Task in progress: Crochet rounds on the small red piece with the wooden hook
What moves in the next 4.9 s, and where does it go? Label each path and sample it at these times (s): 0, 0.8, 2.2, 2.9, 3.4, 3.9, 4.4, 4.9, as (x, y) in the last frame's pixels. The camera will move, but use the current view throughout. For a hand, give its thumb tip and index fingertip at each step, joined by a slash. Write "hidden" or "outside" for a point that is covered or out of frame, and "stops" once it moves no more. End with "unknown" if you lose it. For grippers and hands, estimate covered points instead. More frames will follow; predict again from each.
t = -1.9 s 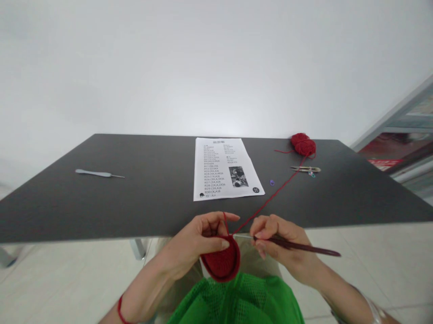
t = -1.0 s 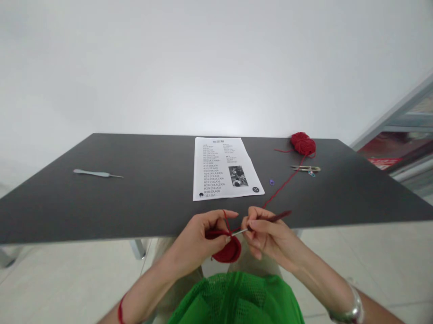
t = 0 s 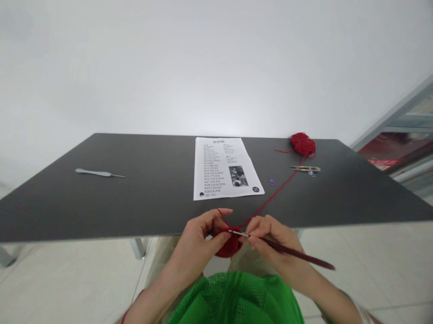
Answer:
small red crochet piece: (229, 245) (227, 256) (230, 242) (225, 257) (219, 265) (226, 248) (231, 238) (231, 239)
wooden crochet hook: (284, 249) (255, 270) (264, 233) (282, 254) (284, 243) (270, 225) (278, 232) (289, 251)
left hand: (230, 233)/(233, 217) (238, 236)/(234, 218) (233, 234)/(235, 214) (233, 238)/(234, 218) (230, 250)/(237, 229) (231, 239)/(238, 222) (235, 234)/(236, 215) (235, 231)/(235, 214)
right hand: (249, 237)/(255, 246) (241, 250)/(228, 255) (246, 228)/(251, 235) (250, 243)/(254, 249) (252, 243)/(262, 251) (254, 228)/(262, 231) (257, 229)/(262, 234) (253, 237)/(260, 245)

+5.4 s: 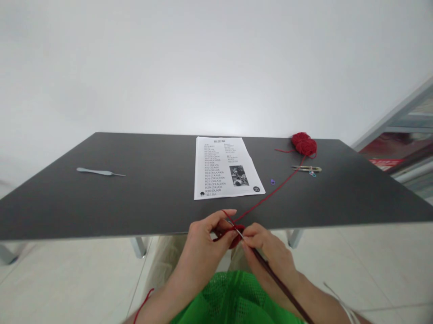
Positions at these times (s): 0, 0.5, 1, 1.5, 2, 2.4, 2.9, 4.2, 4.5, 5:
small red crochet piece: (231, 237) (229, 243) (232, 240) (228, 242) (235, 247) (233, 254) (225, 253) (217, 266) (217, 262) (228, 242)
wooden crochet hook: (269, 271) (258, 272) (285, 259) (288, 278) (277, 243) (270, 267) (289, 246) (293, 250) (284, 231) (265, 223)
left hand: (237, 230)/(238, 214) (240, 228)/(235, 211) (229, 229)/(234, 220) (227, 233)/(235, 236) (239, 236)/(241, 218) (242, 233)/(239, 212) (237, 236)/(237, 218) (231, 251)/(241, 235) (230, 253)/(242, 237) (232, 233)/(236, 224)
right hand: (245, 246)/(241, 255) (243, 243)/(234, 250) (254, 241)/(258, 247) (255, 251)/(259, 262) (251, 237)/(258, 242) (245, 247)/(243, 254) (258, 239)/(261, 244) (258, 248)/(268, 260) (261, 240)/(267, 241) (251, 218)/(257, 225)

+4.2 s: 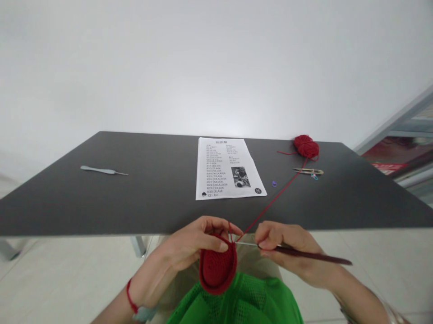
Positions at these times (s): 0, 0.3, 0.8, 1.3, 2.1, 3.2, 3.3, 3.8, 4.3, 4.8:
small red crochet piece: (218, 267) (218, 263) (229, 243) (229, 239) (233, 234) (233, 233) (232, 232) (231, 234) (236, 242) (233, 242)
wooden crochet hook: (294, 253) (286, 234) (266, 225) (283, 235) (275, 269) (284, 253) (285, 243) (294, 263) (275, 231) (275, 249)
left hand: (232, 253)/(242, 236) (231, 254)/(243, 239) (233, 234)/(237, 226) (234, 231)/(236, 215) (238, 228)/(241, 214) (232, 223)/(236, 211) (231, 224)/(237, 215) (230, 227)/(240, 214) (239, 231)/(243, 210) (244, 226)/(240, 207)
right hand: (259, 250)/(269, 262) (262, 242)/(268, 243) (252, 220)/(258, 227) (253, 227)/(260, 235) (246, 240)/(243, 250) (253, 233)/(257, 240) (255, 227)/(260, 236) (257, 240)/(261, 250) (254, 224)/(261, 231) (250, 233)/(252, 237)

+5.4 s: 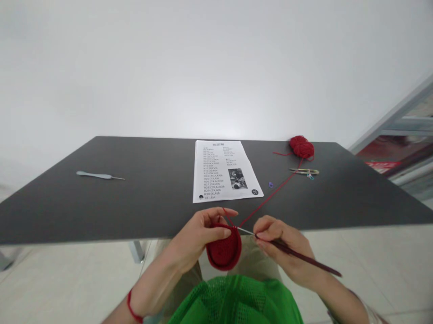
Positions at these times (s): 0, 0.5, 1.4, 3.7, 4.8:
small red crochet piece: (224, 249) (221, 254) (233, 237) (173, 186) (237, 182)
wooden crochet hook: (289, 251) (292, 246) (269, 219) (202, 176) (257, 191)
metal thread snips: (305, 171) (305, 171) (305, 171) (291, 168) (293, 165)
left hand: (236, 233)/(237, 216) (233, 238)/(237, 221) (238, 225)/(240, 207) (179, 162)/(181, 162) unknown
right hand: (258, 240)/(263, 248) (259, 243)/(268, 252) (249, 213)/(254, 221) (289, 168)/(287, 166) (288, 166)/(285, 166)

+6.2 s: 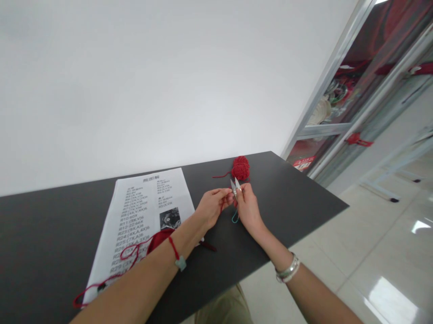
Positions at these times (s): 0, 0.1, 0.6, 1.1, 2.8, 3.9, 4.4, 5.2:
small red crochet piece: (160, 240) (160, 240) (160, 240) (160, 240) (160, 240) (160, 240) (173, 283) outside
wooden crochet hook: (204, 244) (204, 244) (204, 244) (204, 244) (204, 244) (192, 235) (204, 253) (210, 300)
metal thread snips: (237, 191) (236, 193) (285, 201) stops
left hand: (230, 186)/(232, 191) (229, 186)/(231, 190) (218, 189)/(217, 193) outside unknown
right hand: (234, 188)/(236, 194) (235, 189)/(236, 195) (248, 189)/(245, 180) (225, 169)/(227, 163) (163, 190)/(165, 191) (189, 247)/(186, 252) (175, 295)/(182, 300) unknown

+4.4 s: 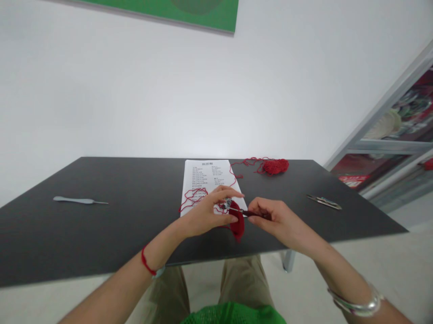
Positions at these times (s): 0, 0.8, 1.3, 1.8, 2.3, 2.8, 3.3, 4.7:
small red crochet piece: (237, 221) (236, 241) (270, 260) (267, 258) (244, 249) (232, 281) (227, 249) (203, 185)
wooden crochet hook: (254, 214) (267, 228) (277, 221) (272, 220) (265, 221) (247, 238) (250, 224) (231, 178)
left hand: (237, 220)/(242, 200) (233, 223)/(231, 231) (212, 235)/(194, 262) unknown
right hand: (249, 218)/(253, 222) (242, 245)/(248, 240) (282, 261)/(291, 251) (276, 257)/(282, 246) (243, 247)/(253, 243) (236, 283)/(242, 272) (238, 241)/(240, 238) (212, 169)/(216, 170)

